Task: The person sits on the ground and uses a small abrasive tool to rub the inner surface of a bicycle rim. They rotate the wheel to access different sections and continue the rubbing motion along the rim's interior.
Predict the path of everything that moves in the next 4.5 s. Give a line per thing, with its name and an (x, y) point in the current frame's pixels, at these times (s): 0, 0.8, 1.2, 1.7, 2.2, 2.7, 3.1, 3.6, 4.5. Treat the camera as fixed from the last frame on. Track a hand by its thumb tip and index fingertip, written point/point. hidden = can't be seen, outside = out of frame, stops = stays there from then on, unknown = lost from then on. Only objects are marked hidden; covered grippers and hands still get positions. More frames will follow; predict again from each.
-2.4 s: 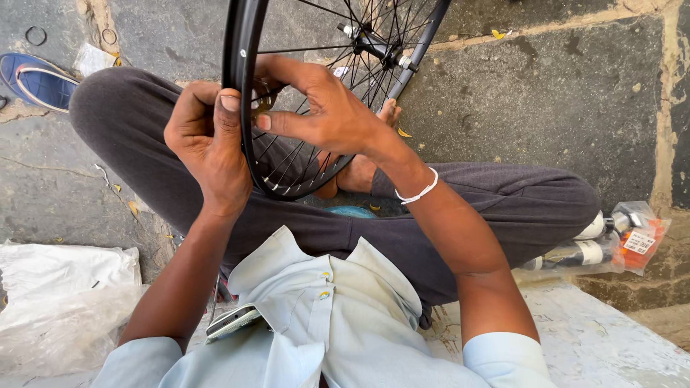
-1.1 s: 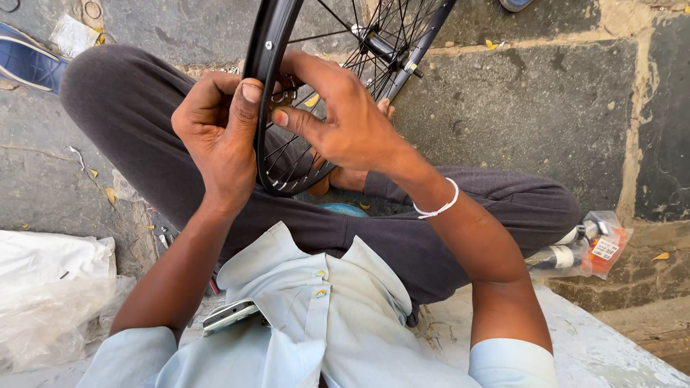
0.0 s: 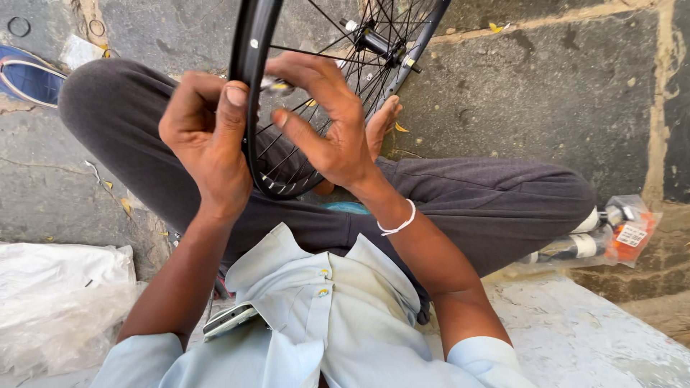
black spoked bicycle wheel: (334, 70) (335, 64) (305, 55) (285, 42) (291, 39) (308, 44) (284, 24) (288, 44) (280, 40)
small round metal tool: (276, 86) (269, 87) (307, 87) (287, 84) (290, 107) (302, 92) (311, 81) hidden hidden
left hand: (234, 81)/(239, 105) (230, 88)/(248, 93) (257, 86)/(233, 57) (280, 120)/(246, 82) (291, 131)/(262, 86) (301, 143)/(252, 117) (275, 115)/(235, 43) (285, 136)/(251, 96) (288, 145)/(254, 83)
right hand: (272, 113)/(274, 67) (266, 120)/(275, 91) (305, 106)/(321, 77) (289, 113)/(277, 63) (268, 124)/(291, 85) (318, 136)/(293, 94) (304, 99)/(321, 51) (310, 95)/(311, 67) (298, 106)/(306, 48)

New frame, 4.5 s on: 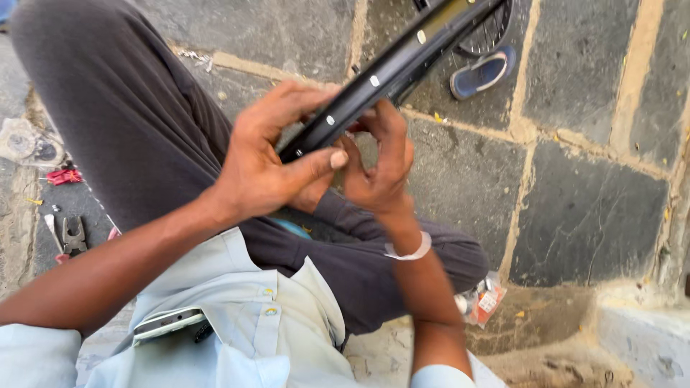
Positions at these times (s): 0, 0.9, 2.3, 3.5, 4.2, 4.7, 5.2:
black spoked bicycle wheel: (379, 81) (384, 76) (376, 92) (402, 86) (374, 90) (377, 92) (393, 84)
small round metal tool: hidden hidden (358, 134) hidden (342, 131) hidden hidden
left hand: (338, 159)/(338, 100) (362, 126)/(360, 77) (343, 159)/(341, 106) (351, 165)/(352, 100) (331, 159)/(321, 101) (337, 166)/(326, 120) (390, 100)/(389, 53)
right hand: (342, 128)/(373, 89) (366, 129)/(369, 116) (352, 146)/(380, 99) (359, 140)/(367, 116) (333, 143)/(346, 109) (329, 141)/(346, 109) (363, 126)/(372, 117)

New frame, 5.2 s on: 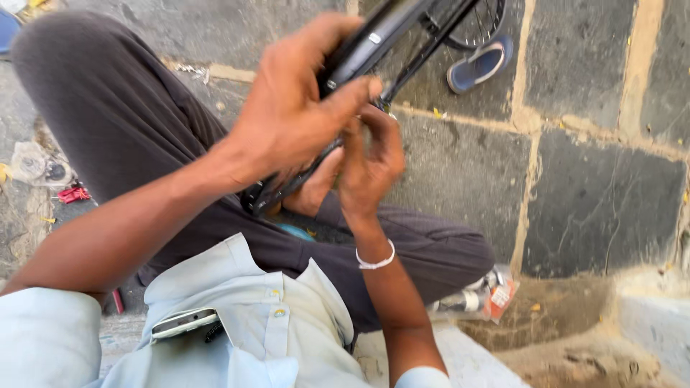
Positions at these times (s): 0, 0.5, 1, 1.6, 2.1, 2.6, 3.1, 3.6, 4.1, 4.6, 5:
black spoked bicycle wheel: (372, 70) (373, 86) (372, 83) (363, 85) (364, 77) (384, 78) (372, 76) (371, 85) (376, 88) (369, 86) (365, 88)
small round metal tool: hidden hidden hidden hidden hidden (375, 112) hidden hidden hidden (345, 136) hidden
left hand: (370, 87)/(365, 38) (339, 162)/(320, 117) (335, 158)/(338, 105) (327, 150)/(305, 105) (331, 147)/(315, 91) (344, 150)/(339, 102) (337, 148)/(323, 103) (336, 155)/(323, 115) (348, 154)/(355, 94) (336, 158)/(317, 96) (332, 153)/(314, 111)
right hand: (348, 117)/(357, 107) (344, 153)/(342, 100) (319, 149)/(346, 124) (340, 152)/(338, 97) (322, 138)/(344, 109) (365, 116)/(379, 97) (332, 138)/(339, 99) (327, 141)/(340, 93) (325, 134)/(348, 114) (334, 136)/(349, 94) (321, 135)/(334, 100)

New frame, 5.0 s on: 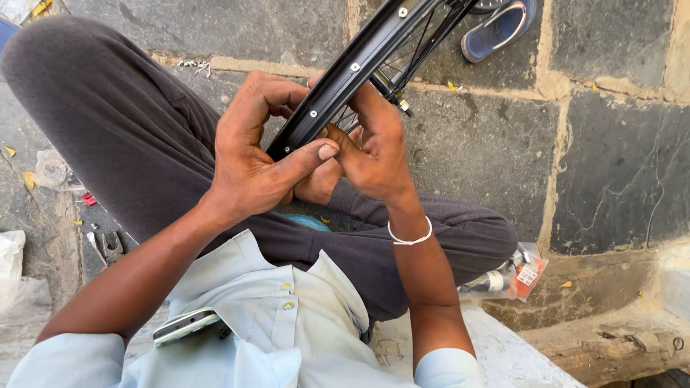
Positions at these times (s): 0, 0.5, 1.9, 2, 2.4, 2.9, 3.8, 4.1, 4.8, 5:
black spoked bicycle wheel: (358, 73) (368, 75) (366, 67) (368, 68) (373, 65) (372, 52) (372, 70) (385, 63) (356, 64) (353, 63)
left hand: (328, 145)/(306, 103) (338, 154)/(326, 94) (329, 141)/(313, 85) (335, 138)/(310, 81) (345, 137)/(321, 72) (317, 147)/(291, 99) (335, 149)/(301, 107) (338, 153)/(305, 108) (318, 149)/(303, 104) (316, 143)/(286, 89)
right hand: (318, 126)/(328, 89) (339, 117)/(353, 95) (313, 107)/(345, 80) (307, 105)/(346, 83) (340, 134)/(354, 112) (324, 146)/(334, 103) (342, 145)/(319, 98) (324, 128)/(339, 104) (335, 115)/(351, 90) (327, 144)/(329, 82)

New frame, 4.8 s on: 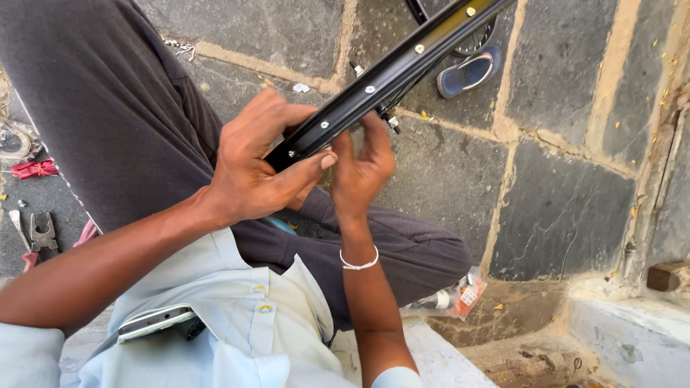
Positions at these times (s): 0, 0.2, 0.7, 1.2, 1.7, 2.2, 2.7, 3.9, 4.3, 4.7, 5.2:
black spoked bicycle wheel: (377, 86) (377, 85) (383, 86) (380, 86) (384, 87) (382, 90) (372, 107) (366, 109) (370, 114) (379, 103) (395, 98)
small round metal tool: hidden hidden hidden hidden hidden hidden (359, 131) (345, 129) hidden hidden hidden
left hand: (327, 159)/(321, 114) (328, 153)/(308, 98) (332, 159)/(335, 95) (338, 146)/(320, 91) (334, 148)/(333, 89) (333, 157)/(318, 116) (344, 132)/(340, 80) (334, 154)/(321, 105) (344, 170)/(331, 117) (335, 164)/(322, 115) (353, 178)/(345, 121)
right hand: (338, 127)/(356, 105) (332, 154)/(344, 96) (315, 157)/(345, 132) (315, 118)/(348, 105) (317, 148)/(342, 122) (324, 127)/(333, 98) (353, 147)/(368, 132) (330, 122)/(357, 114) (348, 160)/(342, 121) (315, 128)/(352, 115) (344, 141)/(356, 116)

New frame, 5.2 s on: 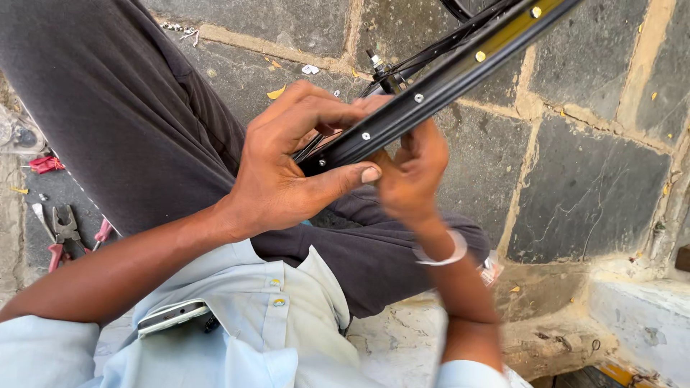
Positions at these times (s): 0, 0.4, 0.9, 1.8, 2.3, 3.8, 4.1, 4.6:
small round metal tool: hidden hidden hidden (375, 144) hidden (380, 138) (379, 135) (378, 129)
left hand: (371, 176)/(362, 117) (361, 175)/(375, 104) (362, 154)/(348, 83) (365, 157)/(354, 97) (369, 153)/(360, 100) (368, 168)/(358, 109) (365, 174)/(364, 109) (371, 147)/(364, 108)
right hand: (360, 138)/(372, 110) (340, 164)/(374, 135) (356, 143)/(384, 90) (337, 115)/(377, 98) (370, 130)/(385, 92) (343, 129)/(379, 112) (356, 165)/(378, 135) (370, 151)/(382, 133)

